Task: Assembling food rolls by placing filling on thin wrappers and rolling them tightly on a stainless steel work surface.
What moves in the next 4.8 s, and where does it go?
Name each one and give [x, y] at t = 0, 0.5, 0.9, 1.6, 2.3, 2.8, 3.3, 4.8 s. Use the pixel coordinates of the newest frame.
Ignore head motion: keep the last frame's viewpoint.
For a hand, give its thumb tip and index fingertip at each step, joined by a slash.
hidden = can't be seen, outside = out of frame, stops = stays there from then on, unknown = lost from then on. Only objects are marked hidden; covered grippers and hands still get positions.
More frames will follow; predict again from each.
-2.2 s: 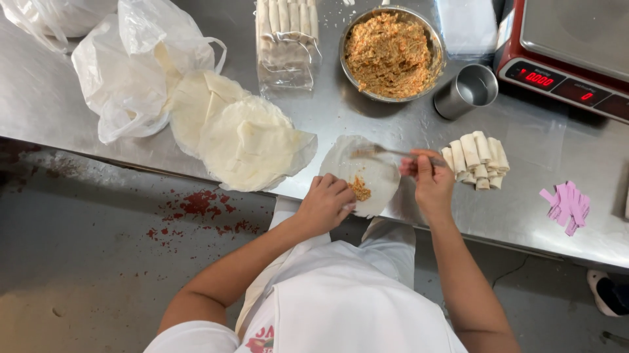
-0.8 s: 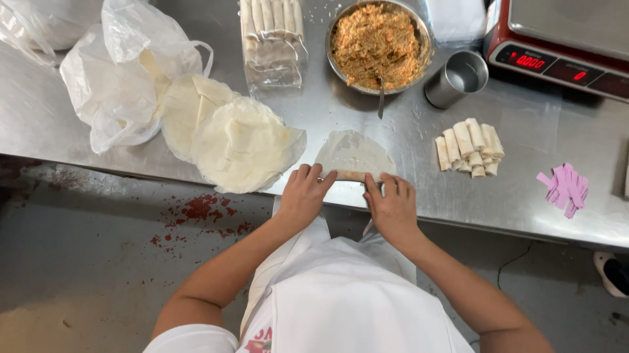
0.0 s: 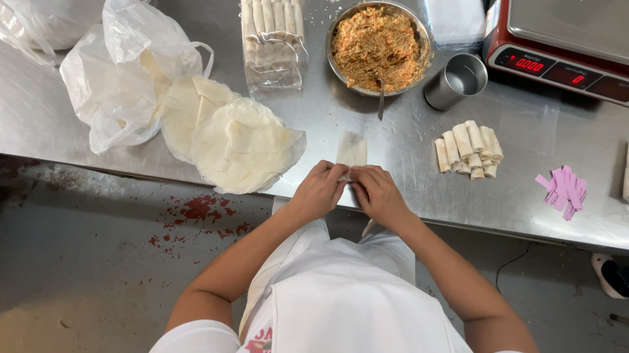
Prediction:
thin wrapper / spring roll: [351, 160] [354, 157] [354, 152] [358, 140] [360, 189] [358, 178] [429, 155] [425, 155]
thin round wrapper: [250, 144] [250, 144] [250, 144] [250, 144] [250, 144] [250, 144] [250, 144] [351, 175]
left hand: [346, 182]/[346, 175] [344, 163]/[347, 163] [346, 150]/[348, 148] [349, 135]/[350, 129] [355, 196]/[350, 184] [348, 184]/[355, 172] [328, 187]/[330, 182] [347, 166]/[344, 155]
right hand: [352, 184]/[351, 175] [365, 168]/[366, 167] [366, 153]/[368, 154] [365, 130]/[371, 132] [367, 194]/[372, 187] [356, 190]/[365, 164] [423, 158]/[439, 160] [433, 101]/[454, 78]

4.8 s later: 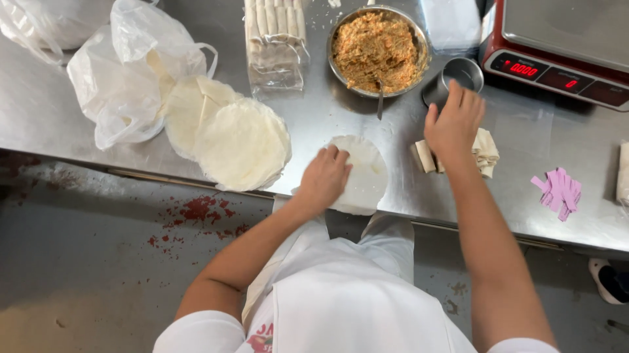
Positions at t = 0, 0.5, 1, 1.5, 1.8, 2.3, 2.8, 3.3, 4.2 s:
metal fork: [380, 97] [380, 97] [409, 76] [400, 77] [395, 131] [430, 139] [380, 85] [393, 177] [358, 125]
portion of orange filling: hidden hidden hidden hidden [354, 138] [347, 189] stops
left hand: [349, 166]/[345, 155] [362, 201]/[338, 167] [333, 215]/[352, 178] [332, 205]/[353, 177] [339, 205]/[343, 199] [337, 205]/[334, 203] [336, 205]/[333, 203] [335, 207]/[333, 204] [330, 137]/[314, 125]
right hand: [433, 106]/[452, 83] [341, 171]/[337, 152] [422, 80]/[418, 76] [411, 75]/[400, 74] [422, 121]/[411, 129] [450, 136]/[438, 137] [401, 82]/[392, 85] [419, 165]/[410, 169] [381, 129]/[372, 128]

